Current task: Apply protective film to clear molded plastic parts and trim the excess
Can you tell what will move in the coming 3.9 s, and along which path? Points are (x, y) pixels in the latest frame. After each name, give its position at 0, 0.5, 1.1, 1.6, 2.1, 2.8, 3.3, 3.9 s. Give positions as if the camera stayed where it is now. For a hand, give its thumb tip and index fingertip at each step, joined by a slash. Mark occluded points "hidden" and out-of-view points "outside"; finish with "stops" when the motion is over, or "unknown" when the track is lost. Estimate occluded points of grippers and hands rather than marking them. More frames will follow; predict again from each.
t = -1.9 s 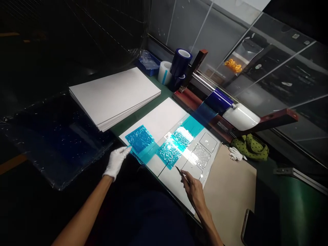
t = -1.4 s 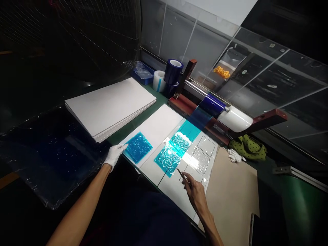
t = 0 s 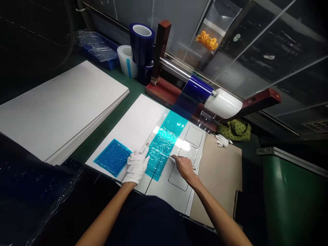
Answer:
slim metal utility knife: (174, 158) (167, 178) (170, 182) (166, 181) (166, 181) (198, 175) (199, 170) (219, 183)
plastic panel in blue film: (156, 161) (156, 161) (150, 164) (112, 159) (114, 158) (112, 155) stops
clear protective film strip: (189, 146) (189, 146) (189, 146) (189, 146) (189, 146) (189, 146) (188, 146) (185, 157)
left hand: (149, 156)/(146, 150) (140, 174)/(143, 176) (143, 170)/(142, 173) (103, 166)/(103, 169) (105, 162)/(106, 168) (158, 170)/(155, 156) (186, 170)/(192, 152) (186, 179)/(191, 173)
right hand: (178, 159)/(172, 158) (170, 182)/(169, 183) (170, 185)/(173, 186) (166, 186)/(169, 186) (167, 186)/(170, 186) (201, 181)/(200, 182) (200, 172)/(200, 173) (220, 190)/(218, 185)

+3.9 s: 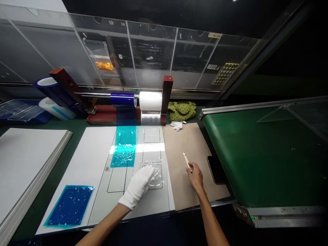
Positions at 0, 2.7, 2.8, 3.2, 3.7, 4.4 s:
clear molded plastic panel: hidden (242, 155) (226, 161) hidden hidden hidden
clear protective film strip: (152, 159) hidden (151, 172) stops
right hand: (188, 168)/(188, 164) (266, 150)/(254, 145) (256, 153)/(242, 147) unknown

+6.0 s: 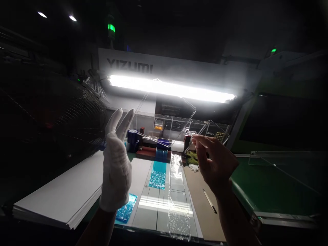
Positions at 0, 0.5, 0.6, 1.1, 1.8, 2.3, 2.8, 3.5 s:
clear molded plastic panel: (160, 115) (90, 124) (80, 126) (46, 140) (128, 205) (136, 215) (132, 232) (146, 217)
clear molded plastic panel: (214, 135) (164, 135) (160, 134) (144, 143) (166, 208) (169, 217) (170, 221) (175, 217)
left hand: (109, 136)/(125, 110) outside/(4, 138) unknown
right hand: (196, 144)/(192, 138) (151, 147)/(144, 144) (146, 149)/(138, 145) (129, 156)/(119, 155) (149, 178)/(149, 181) (154, 192)/(156, 191) (175, 243)/(163, 188) (183, 230)/(167, 183)

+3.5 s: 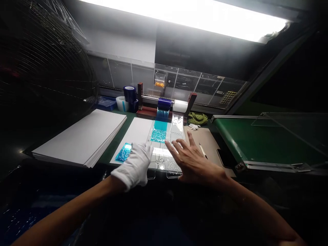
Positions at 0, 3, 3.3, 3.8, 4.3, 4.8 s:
slim metal utility knife: (203, 151) (187, 160) (181, 188) (178, 202) (177, 203) (185, 182)
clear molded plastic panel: (147, 165) hidden (171, 189) (170, 204) (169, 198) (157, 197)
right hand: (181, 175)/(168, 140) (193, 152)/(188, 158) (181, 222)/(182, 190) outside/(173, 204) outside/(180, 214) (164, 195)/(165, 195)

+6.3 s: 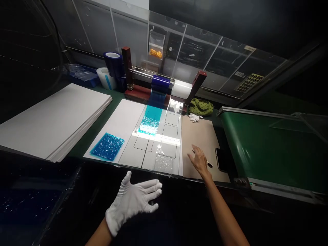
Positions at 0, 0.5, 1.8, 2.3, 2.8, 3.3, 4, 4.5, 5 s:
slim metal utility knife: (205, 161) (203, 155) (203, 155) (203, 155) (203, 155) (203, 155) (203, 155) (201, 153) (167, 153)
clear molded plastic panel: (145, 183) (159, 166) (167, 146) stops
blue protective film strip: (151, 120) (151, 120) (151, 120) (150, 122) (150, 124) (144, 137) stops
left hand: (130, 170)/(159, 182) (152, 153)/(174, 160) (148, 146)/(152, 150) unknown
right hand: (190, 155)/(191, 146) (158, 182)/(163, 151) (170, 149)/(175, 134) (174, 158)/(179, 145) (166, 142)/(166, 139) (144, 166)/(150, 173) (154, 171)/(154, 175) (201, 153)/(199, 153) (167, 151)/(163, 153)

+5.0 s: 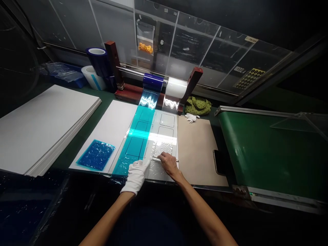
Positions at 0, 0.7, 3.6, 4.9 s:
slim metal utility knife: (162, 159) (173, 162) (194, 169) (199, 174)
right hand: (161, 157)/(158, 158) (177, 160)/(174, 164) (194, 171)/(192, 166) (199, 148)/(194, 154)

